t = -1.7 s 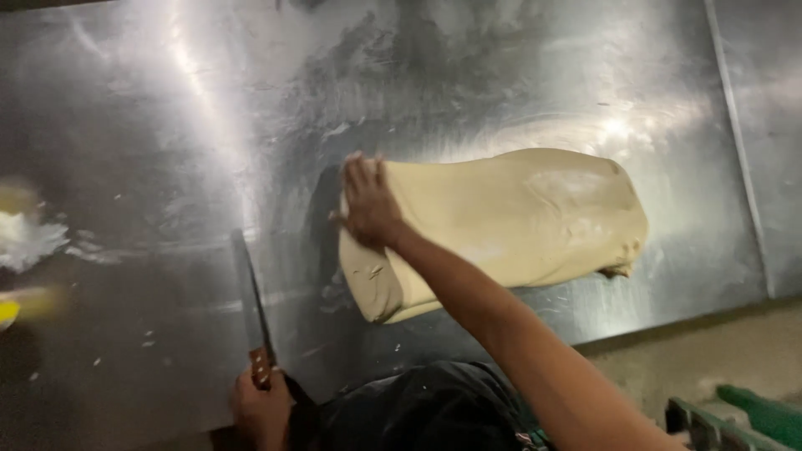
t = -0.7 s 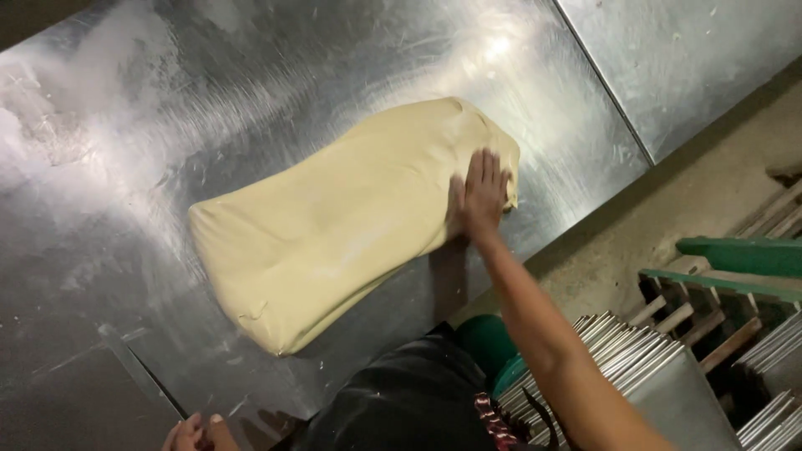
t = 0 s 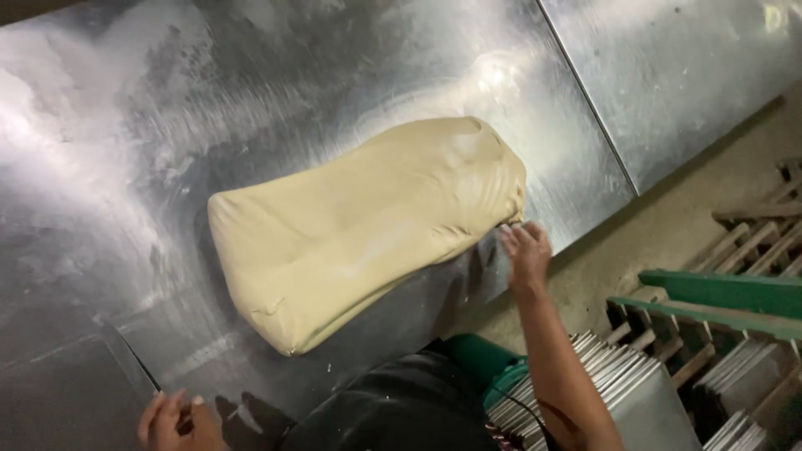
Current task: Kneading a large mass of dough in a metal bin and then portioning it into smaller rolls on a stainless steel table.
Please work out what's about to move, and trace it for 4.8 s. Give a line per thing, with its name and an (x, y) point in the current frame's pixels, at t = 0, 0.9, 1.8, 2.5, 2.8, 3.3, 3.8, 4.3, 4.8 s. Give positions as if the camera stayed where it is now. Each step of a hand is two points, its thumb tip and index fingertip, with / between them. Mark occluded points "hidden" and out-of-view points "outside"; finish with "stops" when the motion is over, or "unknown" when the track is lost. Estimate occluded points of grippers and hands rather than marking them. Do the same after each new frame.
large dough slab: (363, 228) (363, 228) (363, 228) (363, 228) (408, 210) (373, 208) (373, 196) (344, 201) (333, 223)
left hand: (192, 398)/(182, 402) (255, 349)/(243, 343) outside (395, 214)/(402, 204) (505, 140)/(514, 124) (498, 178)/(490, 169) (485, 200)/(526, 147) (395, 217)/(412, 180) (489, 165)/(484, 154)
right hand: (519, 228)/(521, 223) (415, 150)/(456, 123) (250, 357)/(225, 322) (450, 162)/(456, 116) (493, 171)/(520, 143) (485, 207)/(499, 185) (471, 217)/(487, 182) (445, 253)/(456, 209) (458, 202)/(450, 197)

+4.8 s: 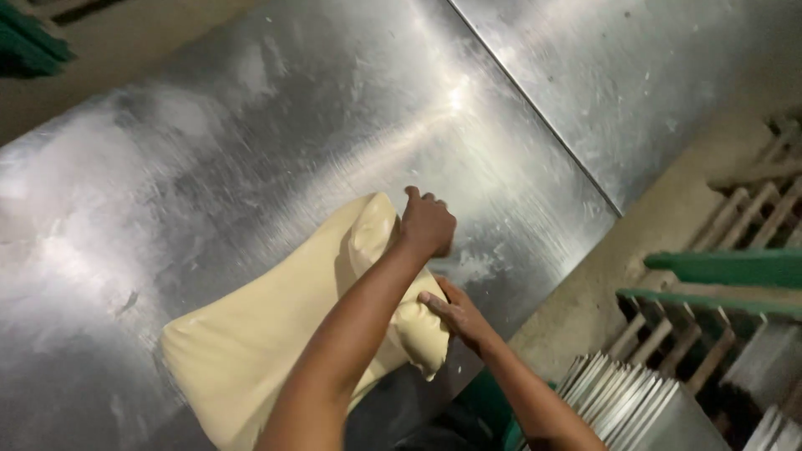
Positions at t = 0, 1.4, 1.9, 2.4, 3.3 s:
large dough slab: (301, 326) (221, 424) (212, 419) (276, 366) (321, 335)
left hand: (451, 241)/(444, 227) outside outside (421, 318)/(375, 284) (545, 300)/(495, 282)
right hand: (423, 294)/(417, 279) outside (470, 355)/(464, 321) (385, 132)/(380, 84) (409, 217)/(394, 215)

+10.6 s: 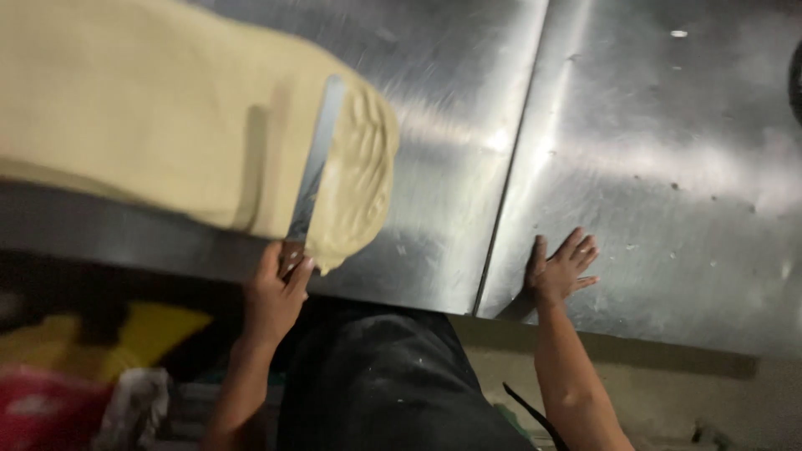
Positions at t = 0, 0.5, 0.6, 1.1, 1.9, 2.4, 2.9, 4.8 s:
long wooden-handled knife: (311, 188) (306, 248) (315, 267) (364, 217) (343, 221) (298, 350) (303, 276) (277, 289)
short dough strip: hidden hidden hidden hidden (382, 185) (391, 200) (716, 160) (640, 178)
left hand: (310, 267)/(295, 255) (333, 319)/(325, 310) (345, 329)/(337, 320) (367, 270)/(353, 259) (333, 274)/(339, 232) (302, 407)/(306, 381) (327, 313)/(311, 283) (288, 326)/(269, 296)
right hand: (539, 242)/(580, 232) (585, 208)/(625, 202) (583, 202)/(620, 201) (377, 159)/(380, 128) (399, 152)/(401, 142) (449, 218)/(460, 207) (752, 160)/(759, 136) (639, 96)/(702, 46)

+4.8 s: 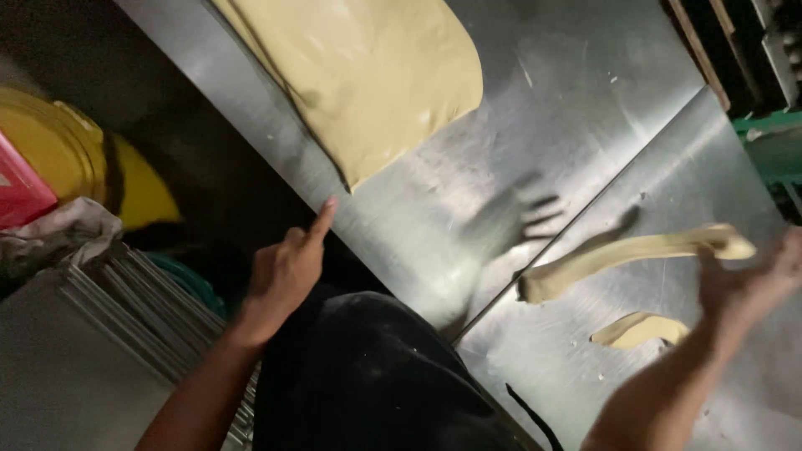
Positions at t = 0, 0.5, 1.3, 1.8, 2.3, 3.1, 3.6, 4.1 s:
long wooden-handled knife: (331, 200) (425, 114) (294, 195) (309, 172) (412, 83) (271, 180) (288, 114) (333, 54)
narrow dough strip: (627, 253) (607, 252) stops
wide dough strip: hidden hidden (409, 131) (548, 187) (487, 211) stops
long dough strip (rope): hidden hidden hidden hidden hidden (387, 105) (390, 194) (388, 194)
left hand: (312, 239)/(325, 199) (384, 149)/(421, 102) (232, 241)/(275, 205) (288, 211)/(304, 166) (370, 115)/(406, 69) (209, 211)/(252, 182) (246, 183)/(270, 134) (340, 156)/(352, 136)
right hand: (707, 245)/(788, 229) (457, 96)/(476, 78) (470, 119)/(482, 115) (614, 164)/(691, 128) (441, 62)/(460, 53) (469, 100)/(477, 97) (432, 297)/(449, 262) (407, 284)/(421, 271)

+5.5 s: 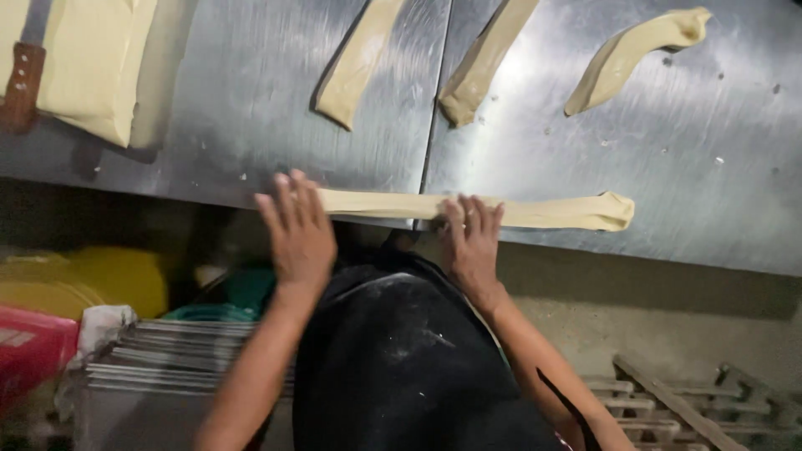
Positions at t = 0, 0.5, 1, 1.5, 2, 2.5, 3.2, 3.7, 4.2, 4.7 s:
long dough strip (rope): (457, 208) (419, 134) (434, 206) (474, 186) (506, 180) (541, 168) (564, 180) (517, 190) (606, 188) (549, 193)
left hand: (321, 216)/(307, 183) (330, 91)/(286, 37) (355, 225)/(324, 181) (590, 186)/(594, 129) (585, 248)/(581, 206) (671, 173)/(664, 129) (726, 155)/(717, 101) (669, 244)/(692, 205) (790, 240)/(771, 228) (768, 212)/(756, 211)
right hand: (442, 231)/(446, 206) (457, 105)/(521, 77) (569, 190)/(601, 161) (607, 170)/(655, 149) (623, 247)/(666, 219) (682, 163)/(699, 148) (730, 142)/(779, 129) (731, 252)/(742, 237) outside outside/(788, 213)

